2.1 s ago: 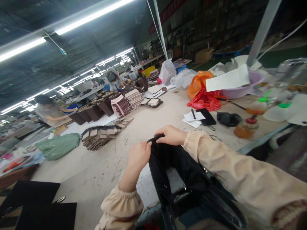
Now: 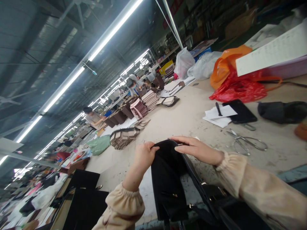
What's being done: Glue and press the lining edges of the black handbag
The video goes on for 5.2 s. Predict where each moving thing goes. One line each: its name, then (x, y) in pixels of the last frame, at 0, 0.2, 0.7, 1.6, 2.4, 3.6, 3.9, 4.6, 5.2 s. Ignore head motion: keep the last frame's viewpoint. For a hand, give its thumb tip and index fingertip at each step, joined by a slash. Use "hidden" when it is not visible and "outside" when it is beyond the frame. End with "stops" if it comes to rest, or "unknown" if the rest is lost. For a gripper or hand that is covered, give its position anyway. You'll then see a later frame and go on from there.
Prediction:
left hand: (157, 147)/(156, 152) (157, 146)/(156, 152) (158, 145)/(159, 152) (163, 143)/(164, 147) (158, 148)/(156, 155) (165, 147)/(157, 149) (162, 145)/(163, 150) (166, 147)/(160, 150) (168, 144)/(162, 148)

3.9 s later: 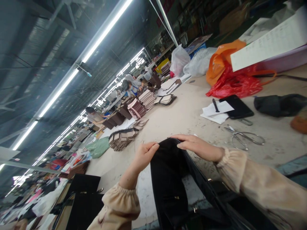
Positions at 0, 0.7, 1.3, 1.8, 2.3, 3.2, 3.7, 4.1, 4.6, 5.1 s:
left hand: (160, 145)/(162, 150) (164, 147)/(158, 150) (166, 144)/(160, 148) (169, 141)/(164, 147) (170, 139)/(172, 139) (159, 149)/(160, 153) (160, 149)/(157, 153) (157, 145)/(160, 147) (161, 146)/(158, 150) (161, 143)/(163, 145)

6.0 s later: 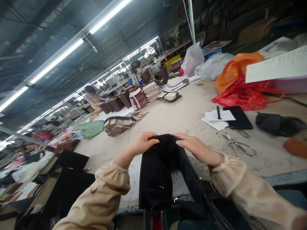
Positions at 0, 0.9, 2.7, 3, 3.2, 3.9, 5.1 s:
black handbag: (172, 179) (176, 186) (176, 189) (177, 182) (179, 183) (186, 187) (187, 176)
left hand: (158, 141)/(159, 142) (160, 141)/(153, 144) (171, 139)/(174, 131) (177, 135)/(177, 137) (178, 136)/(175, 139) (178, 138)/(174, 138) (166, 143)/(164, 146)
right hand: (176, 141)/(167, 134) (188, 154)/(184, 146) unknown

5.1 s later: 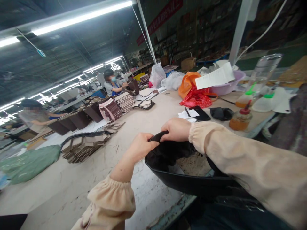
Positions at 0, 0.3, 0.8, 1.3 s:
left hand: (159, 143)/(157, 147) (159, 136)/(157, 144) (158, 138)/(156, 142) (160, 136)/(158, 136)

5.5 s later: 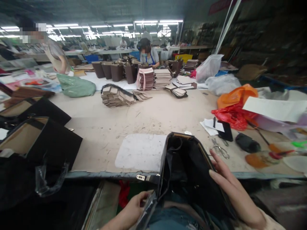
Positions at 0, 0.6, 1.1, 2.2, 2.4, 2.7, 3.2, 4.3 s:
black handbag: (188, 176) (191, 173) (185, 159) (187, 154) (187, 154) (187, 153) (187, 153) (190, 160)
right hand: (210, 168)/(211, 152) (212, 167)/(214, 150) (190, 155)/(185, 140) (169, 149)/(169, 151) (172, 157)/(164, 155) (168, 156)/(166, 156) (167, 152)/(170, 153) (171, 145)/(175, 147)

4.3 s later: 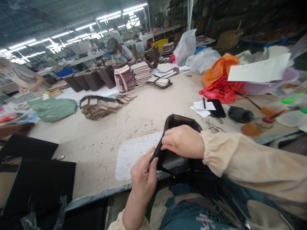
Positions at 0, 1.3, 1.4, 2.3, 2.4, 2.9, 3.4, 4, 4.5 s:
black handbag: (185, 157) (187, 157) (188, 157) (191, 157) (192, 158) (192, 158) (193, 159) (195, 159) (192, 157)
left hand: (155, 160)/(157, 150) (161, 156)/(160, 147) (164, 155)/(161, 146) (157, 147)/(159, 145) (157, 146)/(160, 145) (160, 147)/(160, 145) (161, 144)/(158, 152) stops
right hand: (162, 147)/(167, 146) (161, 142)/(167, 142) (161, 142)/(167, 142) (163, 138)/(167, 138) (163, 138)/(167, 138) (163, 137)/(168, 136) (165, 138)/(169, 136) (169, 130)/(172, 129) (170, 131)/(172, 130)

